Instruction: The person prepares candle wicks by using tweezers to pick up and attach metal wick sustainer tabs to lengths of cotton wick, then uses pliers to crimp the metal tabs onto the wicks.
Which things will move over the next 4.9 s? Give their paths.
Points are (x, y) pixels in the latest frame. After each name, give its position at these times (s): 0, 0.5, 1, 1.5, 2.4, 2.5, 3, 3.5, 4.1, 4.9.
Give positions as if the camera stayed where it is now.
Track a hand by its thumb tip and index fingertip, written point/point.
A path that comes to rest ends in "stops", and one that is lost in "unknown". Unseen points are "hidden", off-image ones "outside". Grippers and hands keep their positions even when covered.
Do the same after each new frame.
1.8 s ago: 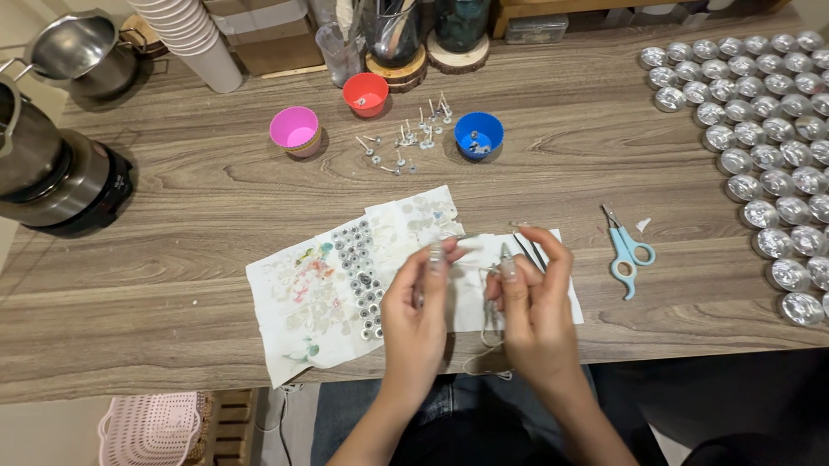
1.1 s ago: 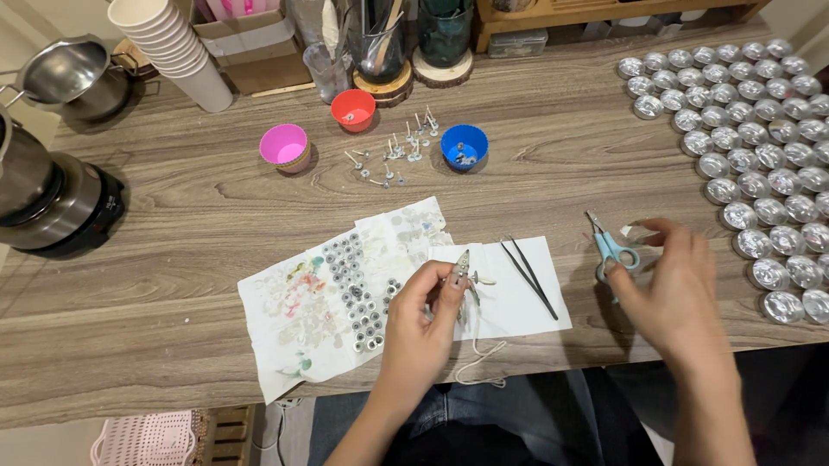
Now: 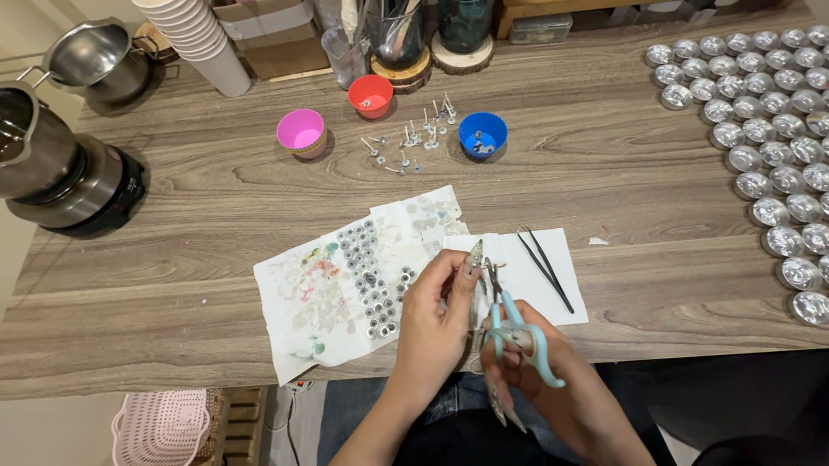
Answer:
light blue clipper scissors: (509, 321) (502, 318) (499, 315) (509, 312) (565, 261) (586, 253) (625, 248) (629, 245) (620, 250) (620, 250)
clean white paper napkin: (523, 277) (523, 277) (523, 277) (523, 277) (523, 277) (523, 277) (523, 277) (523, 277) (523, 277) (497, 278)
long cotton wick string: (479, 337) (477, 339) (476, 349) (476, 354) (476, 354) (476, 354) (476, 354) (476, 354) (477, 358) (453, 358)
short wick with metal tab: (482, 264) (474, 267) (471, 266) (458, 258) (388, 143) (388, 139) (364, 158) (364, 158) (364, 158) hidden
left hand: (474, 267)/(480, 277) (464, 267)/(470, 279) (465, 265)/(468, 280) (450, 257)/(459, 267) (387, 139)/(380, 145) (386, 137)/(380, 140) (347, 188)/(337, 176) (462, 323)/(450, 277) (425, 289)/(419, 260) (460, 288)/(427, 242)
right hand: (529, 336)/(496, 331) (509, 337)/(484, 320) (509, 335)/(485, 319) (511, 332)/(488, 311) (568, 277)/(538, 263) (587, 272)/(555, 260) (617, 278)/(633, 246) (650, 266)/(645, 239) (485, 338)/(489, 299) (463, 288)/(455, 264)

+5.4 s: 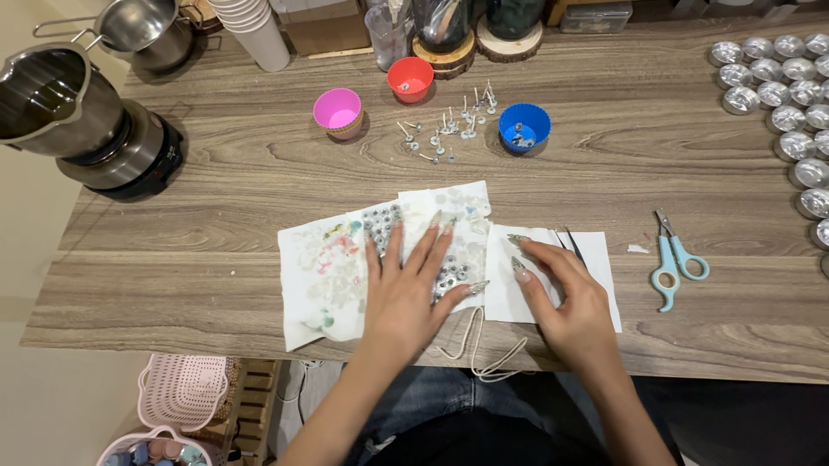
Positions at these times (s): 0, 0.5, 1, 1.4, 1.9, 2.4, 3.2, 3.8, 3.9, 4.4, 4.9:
long cotton wick string: (479, 352) (458, 343) (537, 349) (524, 344) (519, 346) (522, 346) (490, 321) (498, 326) (500, 326) (497, 361) (492, 364)
short wick with metal tab: hidden hidden hidden hidden hidden (456, 245) (482, 259) (492, 263) (495, 264) (499, 260) (508, 260)
left hand: (467, 290)/(444, 229) (471, 277)/(449, 254) (462, 263)/(453, 253) (465, 281)/(452, 258) (467, 279)/(456, 258) (454, 248)/(446, 233) (467, 261)/(498, 255) (476, 266)/(498, 264) (478, 267)/(502, 266) (482, 263)/(504, 262) (498, 270)/(508, 263)
right hand: (523, 274)/(526, 245) (455, 380)/(458, 334) (556, 258)/(526, 256) (541, 256)/(519, 266) (527, 257)/(505, 267) (533, 258)/(506, 277) (505, 277)/(497, 304) (508, 273)/(504, 298) (511, 272)/(506, 293) (508, 270)/(504, 280) (517, 262)/(511, 283)

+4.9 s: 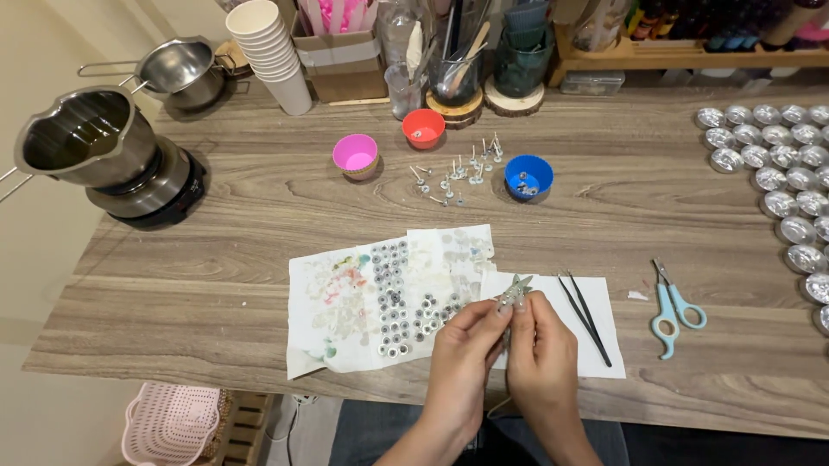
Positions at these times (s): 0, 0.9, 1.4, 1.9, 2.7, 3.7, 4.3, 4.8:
light blue clipper scissors: (672, 307) (672, 307) (681, 306) (652, 319) (512, 377) (512, 365) (672, 291) (672, 302)
long cotton wick string: (496, 404) (524, 392) (540, 390) (530, 384) (485, 349) (487, 341) (565, 376) (522, 404)
short wick with metal tab: (510, 300) (516, 304) (504, 303) (498, 304) (476, 298) (482, 300) (479, 296) (515, 327)
left hand: (501, 310)/(511, 304) (507, 312)/(505, 309) (496, 301)/(504, 319) (486, 301)/(484, 300) (465, 298)/(470, 306) (471, 301)/(473, 309) (473, 293)/(478, 313) (515, 323)/(517, 341)
right hand: (519, 302)/(514, 323) (530, 302)/(521, 334) (677, 329)/(722, 299) (647, 329)/(631, 299) (526, 405)/(501, 364) (515, 373)/(490, 351) (676, 319)/(690, 281) (512, 342)/(543, 314)

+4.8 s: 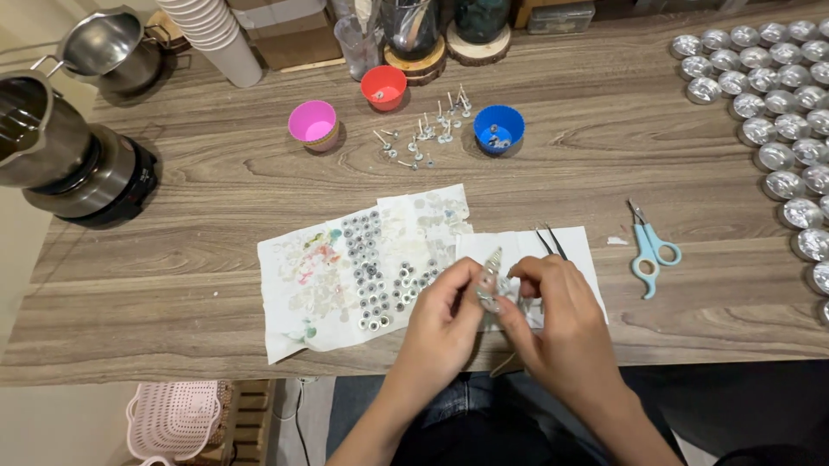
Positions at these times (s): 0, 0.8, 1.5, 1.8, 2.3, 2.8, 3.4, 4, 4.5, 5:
black tweezers: (553, 245) (553, 245) (553, 245) (553, 245) (553, 245) (553, 245) (553, 245) (558, 240) (585, 212) (322, 252)
clean white paper napkin: (525, 263) (525, 263) (525, 263) (525, 263) (525, 263) (491, 271) (461, 265) (508, 244) (507, 251) (507, 251)
short wick with metal tab: (490, 287) (512, 294) (490, 264) (400, 168) (398, 147) hidden hidden hidden hidden hidden
left hand: (490, 283)/(493, 302) (501, 289)/(504, 312) (480, 267)/(480, 263) (394, 180)/(391, 168) (395, 146)/(387, 145) (363, 250)/(349, 228) (399, 288)/(377, 253) (389, 290)/(350, 235) (366, 289)/(332, 241) (412, 296)/(380, 238)
right hand: (488, 303)/(518, 271) (522, 292)/(519, 285) (502, 261)/(497, 254) (533, 255)/(526, 234) (618, 276)/(606, 258) (472, 326)/(481, 262) (490, 305)/(500, 243) (593, 248)/(616, 240) (619, 234)/(623, 230) (443, 264)/(448, 250)

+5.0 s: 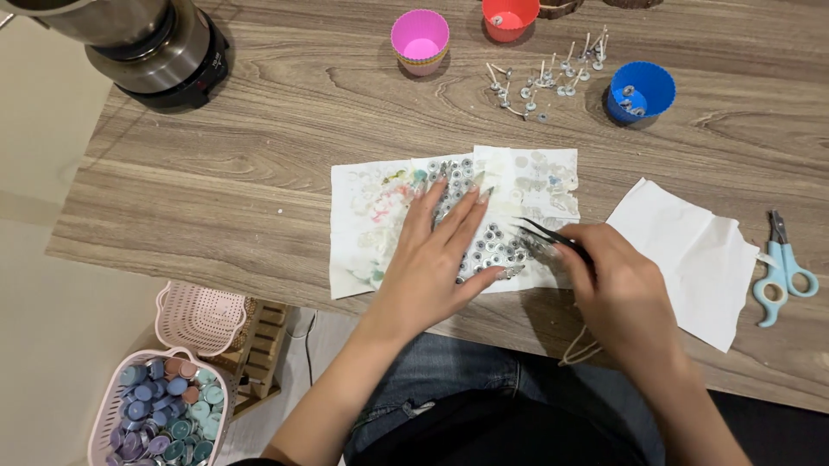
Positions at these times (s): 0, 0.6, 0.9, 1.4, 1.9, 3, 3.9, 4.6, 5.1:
black tweezers: (557, 239) (518, 240) (518, 244) (732, 173) (753, 101) (532, 247) (533, 260) (542, 259) (745, 122)
right hand: (557, 250)/(565, 234) (531, 251)/(542, 242) (531, 251)/(540, 243) (695, 181)/(699, 178) (697, 120)/(714, 110) (526, 256)/(534, 250) (528, 263)/(537, 254) (533, 260)/(541, 253) (707, 133)/(724, 130)

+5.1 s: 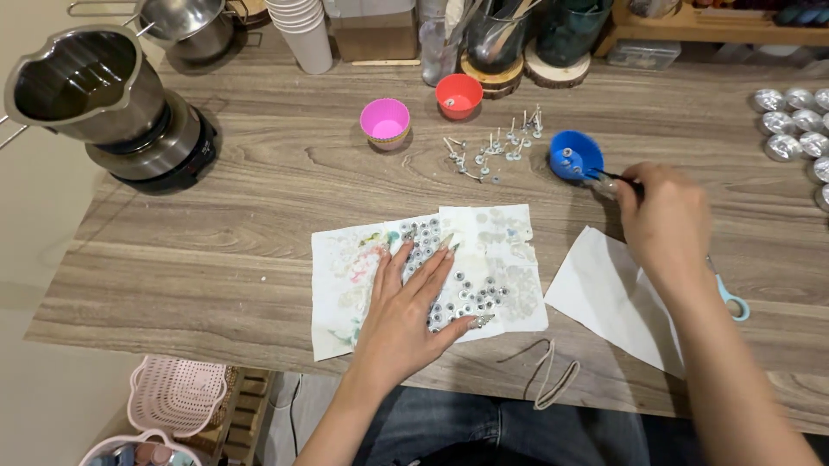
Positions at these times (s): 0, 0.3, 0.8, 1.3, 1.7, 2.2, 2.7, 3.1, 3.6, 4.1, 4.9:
black tweezers: (622, 180) (618, 213) (481, 305) (479, 304) (479, 303) (615, 182) (666, 185) (641, 313) (645, 358) (676, 324) (628, 367)
clean white paper napkin: (609, 295) (609, 295) (609, 295) (609, 295) (609, 295) (609, 295) (609, 295) (657, 280) (697, 282) (609, 246) (668, 314)
left hand: (474, 321)/(447, 254) (471, 323)/(445, 255) (470, 322)/(447, 253) (472, 323)/(447, 253) (472, 322)/(447, 253) (472, 322)/(451, 254) (529, 269)/(524, 232) (606, 260)/(584, 250) (637, 290)/(636, 259) (552, 230)/(553, 231) (615, 319)/(624, 309)
right hand: (616, 184)/(629, 180) (599, 218)/(607, 205) (485, 316)/(496, 307) (484, 313)/(496, 307) (483, 312)/(493, 306) (607, 189)/(612, 187) (657, 191)/(666, 187) (653, 312)/(631, 328) (654, 317)/(621, 329) (696, 338)/(660, 347) (644, 375)/(604, 388)

